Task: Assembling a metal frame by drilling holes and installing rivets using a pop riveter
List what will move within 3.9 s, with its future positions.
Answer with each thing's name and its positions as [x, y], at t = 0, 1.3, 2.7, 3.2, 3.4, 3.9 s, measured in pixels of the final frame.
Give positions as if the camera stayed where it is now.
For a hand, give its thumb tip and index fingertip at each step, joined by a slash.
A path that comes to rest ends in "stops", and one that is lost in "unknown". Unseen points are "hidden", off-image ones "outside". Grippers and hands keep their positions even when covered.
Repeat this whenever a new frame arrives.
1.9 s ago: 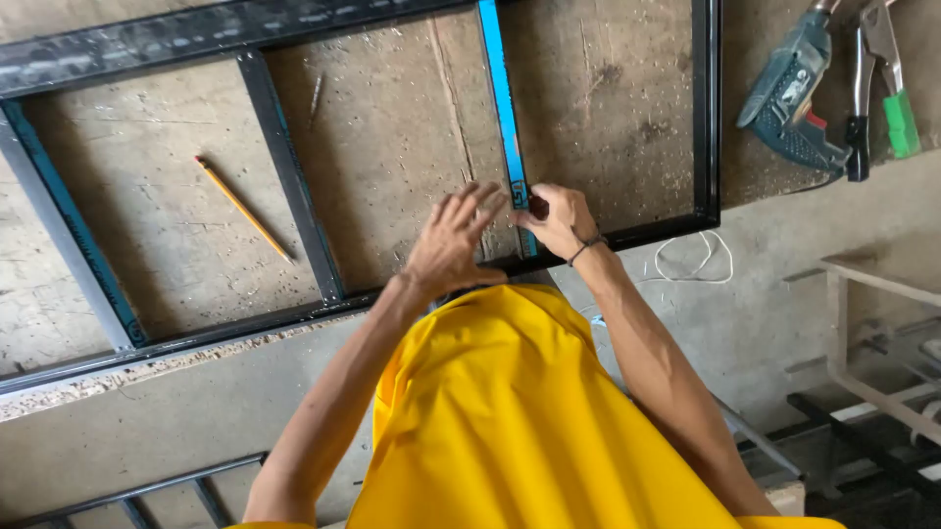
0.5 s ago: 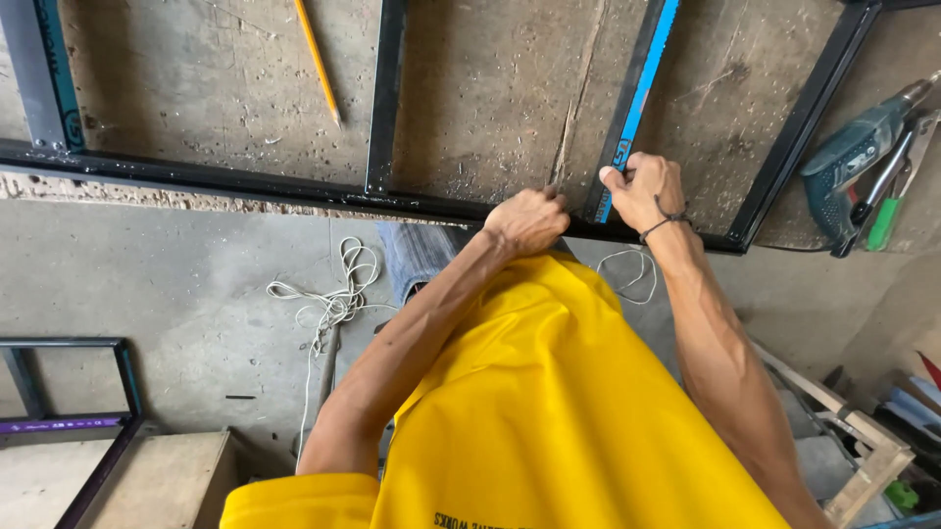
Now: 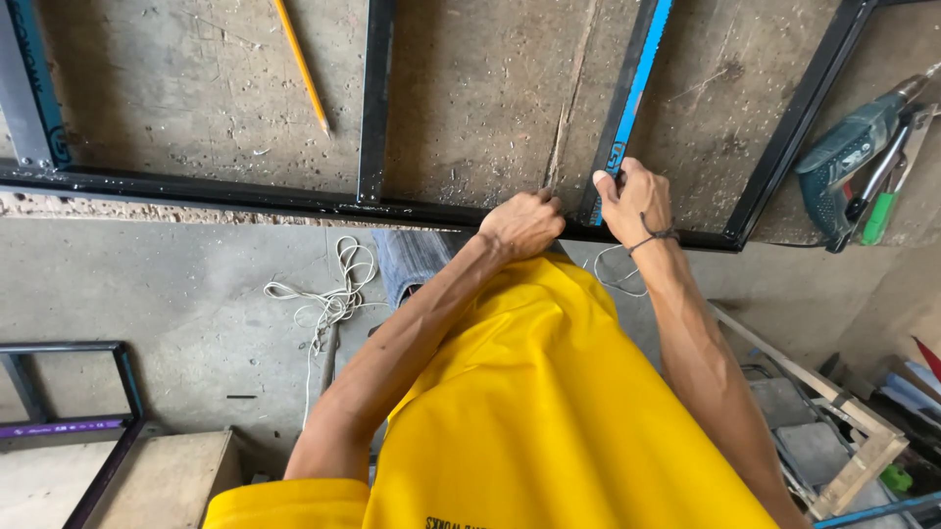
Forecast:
black aluminum crossbar: [629, 96] [641, 80] [631, 96] [630, 101] [635, 93] [638, 96]
left hand: [552, 229]/[549, 226] [543, 246]/[542, 232] [551, 233]/[545, 228] [549, 242]/[551, 224] [552, 242]/[553, 222] [614, 132]/[621, 99]
right hand: [602, 178]/[617, 172] [600, 149]/[615, 154] [605, 122]/[624, 139] [599, 136]/[636, 108] [594, 151]/[634, 119] [694, 260]/[722, 249]

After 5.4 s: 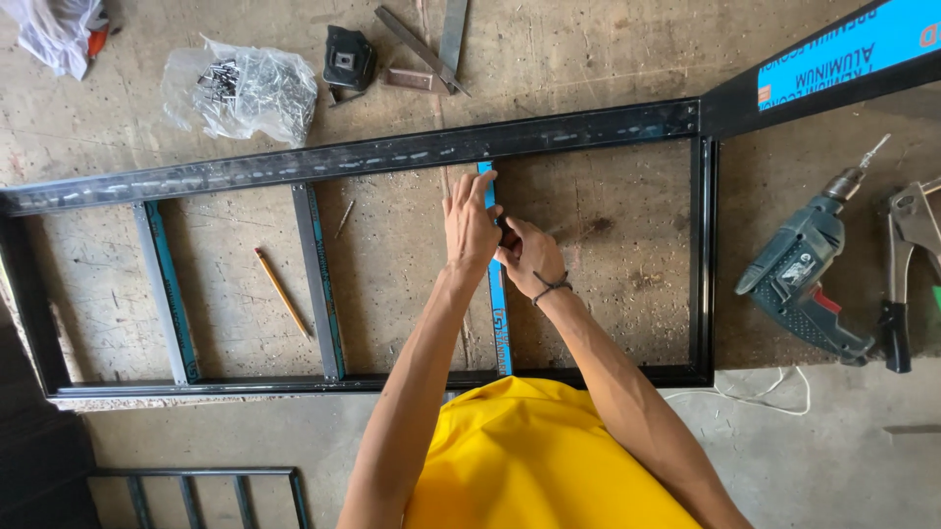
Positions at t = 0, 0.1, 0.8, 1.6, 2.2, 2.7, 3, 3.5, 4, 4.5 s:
blue protective film strip: [494, 272] [494, 269] [494, 269] [492, 269] [491, 270] [489, 268] [497, 286] [507, 328] outside [334, 401]
left hand: [503, 208]/[493, 172] [501, 208]/[482, 166] [500, 207]/[478, 162] [496, 203]/[481, 163] [471, 169]/[471, 176] [482, 188]/[479, 186] [481, 245]/[481, 240] [453, 405]/[456, 401] outside [378, 347]/[377, 337]
right hand: [500, 247]/[507, 218] [499, 249]/[508, 219] [499, 248]/[509, 218] [495, 249]/[506, 219] [494, 251]/[506, 221] [493, 250]/[506, 219] [505, 216]/[505, 224] [500, 220]/[514, 224] [492, 222]/[512, 238] [489, 327]/[521, 285]

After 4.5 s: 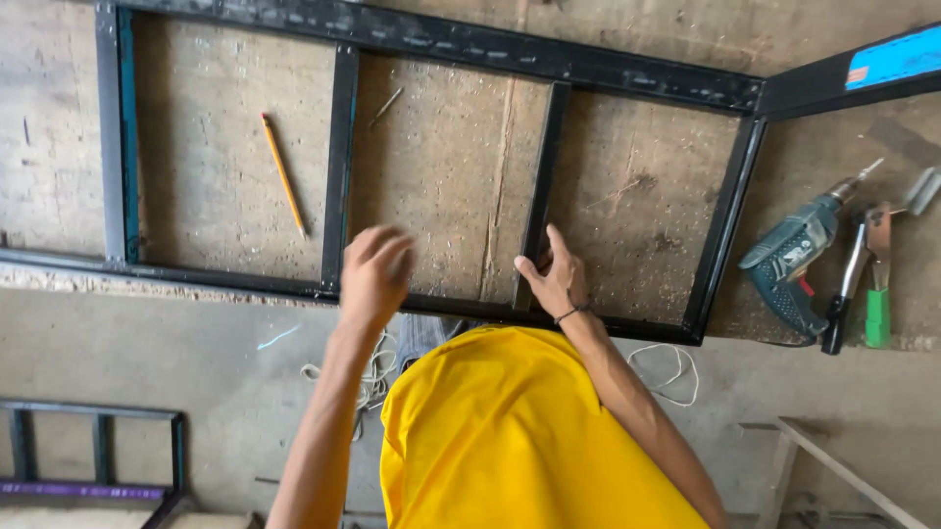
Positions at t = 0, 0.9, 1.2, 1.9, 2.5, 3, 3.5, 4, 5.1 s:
teal electric drill: [790, 254] [790, 254] [790, 254] [790, 254] [790, 254] [796, 243] [834, 285] [813, 365] [710, 246]
left hand: [410, 251]/[413, 239] [561, 140]/[561, 29] stops
right hand: [518, 258]/[552, 225] [521, 257]/[545, 225] [521, 258]/[546, 222] [522, 258]/[548, 222] [522, 285]/[547, 251] [742, 279]/[806, 239] [777, 294]/[874, 267] [777, 397]/[844, 380] [707, 267]/[738, 215]

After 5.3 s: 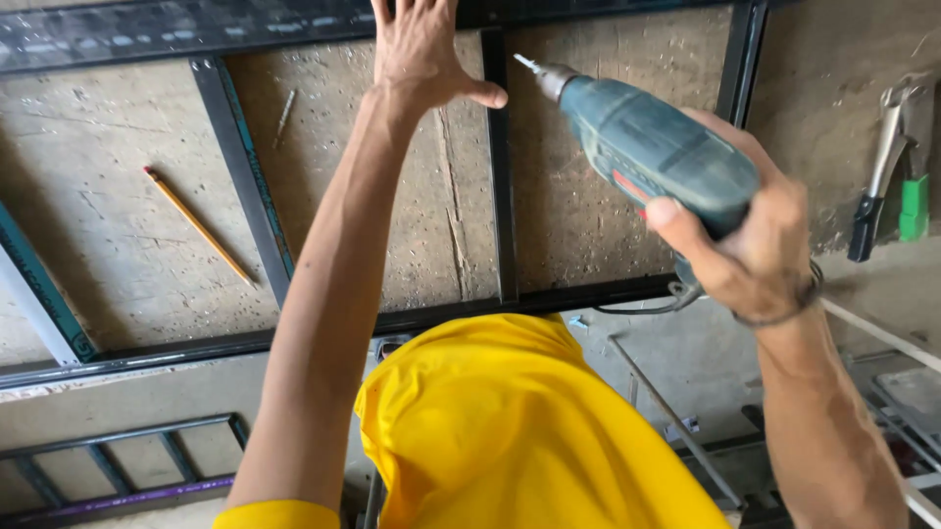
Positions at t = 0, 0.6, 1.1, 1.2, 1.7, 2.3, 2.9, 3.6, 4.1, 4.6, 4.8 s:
teal electric drill: [654, 154] [618, 93] [617, 91] [617, 88] [620, 88] [615, 76] [608, 58] [617, 81] [618, 81] [622, 55] [626, 49]
right hand: [659, 206]/[694, 117] [607, 128]/[631, 47] [600, 126]/[625, 44] [601, 125]/[624, 44] [597, 125]/[620, 43] [577, 107]/[604, 21] [545, 65]/outside [541, 80]/outside [544, 82]/outside [534, 48]/outside [532, 40]/outside

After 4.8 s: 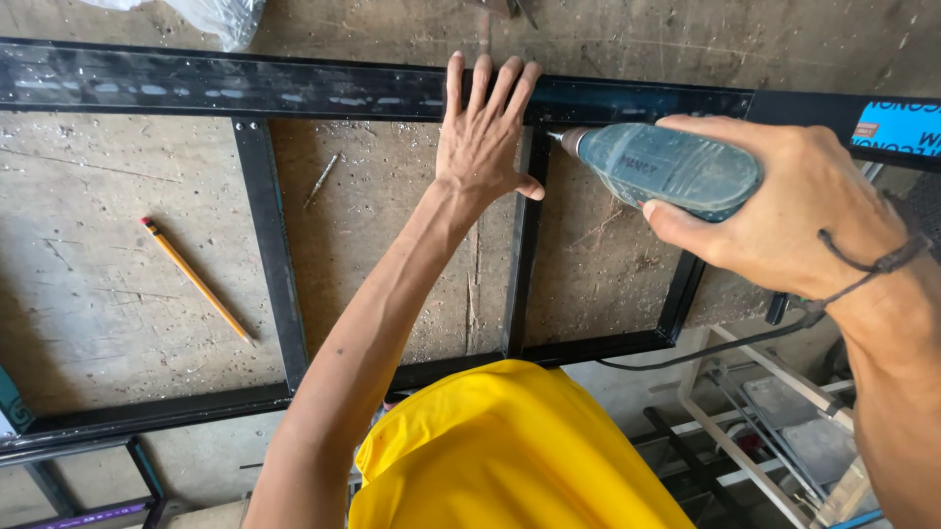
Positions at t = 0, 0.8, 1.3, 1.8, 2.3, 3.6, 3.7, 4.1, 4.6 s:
teal electric drill: [666, 170] [662, 181] [656, 196] [642, 206] [757, 311] [611, 297] stops
green-handled pop riveter: [823, 241] [823, 241] [823, 241] [823, 241] [823, 241] hidden hidden [688, 339] [689, 328]
left hand: [542, 196]/[534, 60] [540, 197]/[533, 61] [540, 198]/[532, 60] [542, 199]/[533, 60] [543, 196]/[533, 56] outside outside outside outside
right hand: [654, 210]/[660, 123] [658, 226]/[659, 132] [652, 244]/[655, 143] [639, 254]/[642, 155] [775, 394]/[803, 359] [667, 163]/[682, 164] [646, 153]/[661, 150] [640, 285]/[640, 266] [627, 311]/[600, 289]

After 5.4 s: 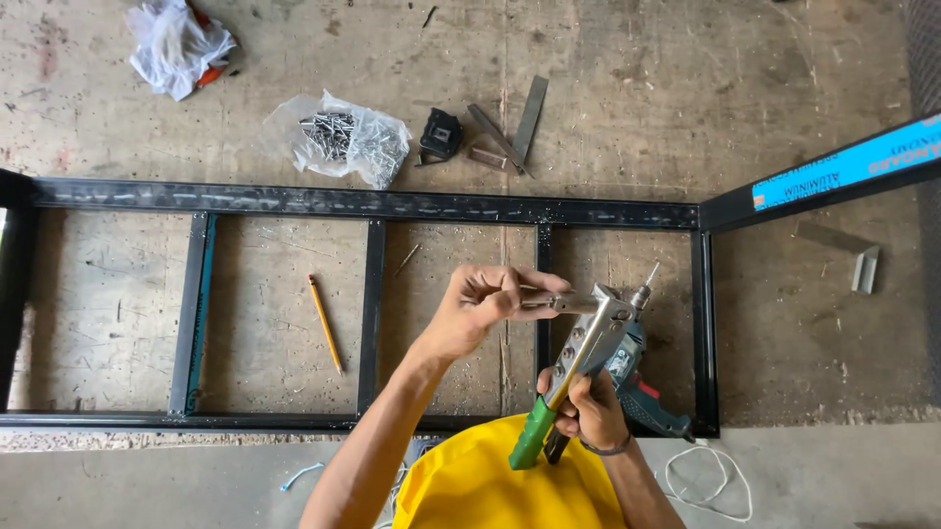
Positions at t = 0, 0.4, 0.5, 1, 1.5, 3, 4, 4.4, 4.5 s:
green-handled pop riveter: [573, 367] [588, 382] [595, 386] [598, 333] [590, 318] [602, 255] [607, 265] [602, 259] [598, 258]
small metal pop rivet: [535, 301] [541, 337] [542, 319] [544, 258] [544, 250] hidden hidden hidden hidden
left hand: [520, 298]/[509, 316] [531, 335]/[515, 353] [542, 339]/[543, 350] [580, 361]/[520, 260] [569, 299]/[538, 246] [555, 259]/[528, 191] stops
right hand: [580, 385]/[547, 391] [580, 403]/[549, 402] [581, 411]/[557, 393] [552, 391]/[557, 403] [575, 344]/[586, 360] [613, 263]/[616, 241] [650, 275]/[630, 249] [617, 266]/[619, 245] [610, 271]/[617, 253]

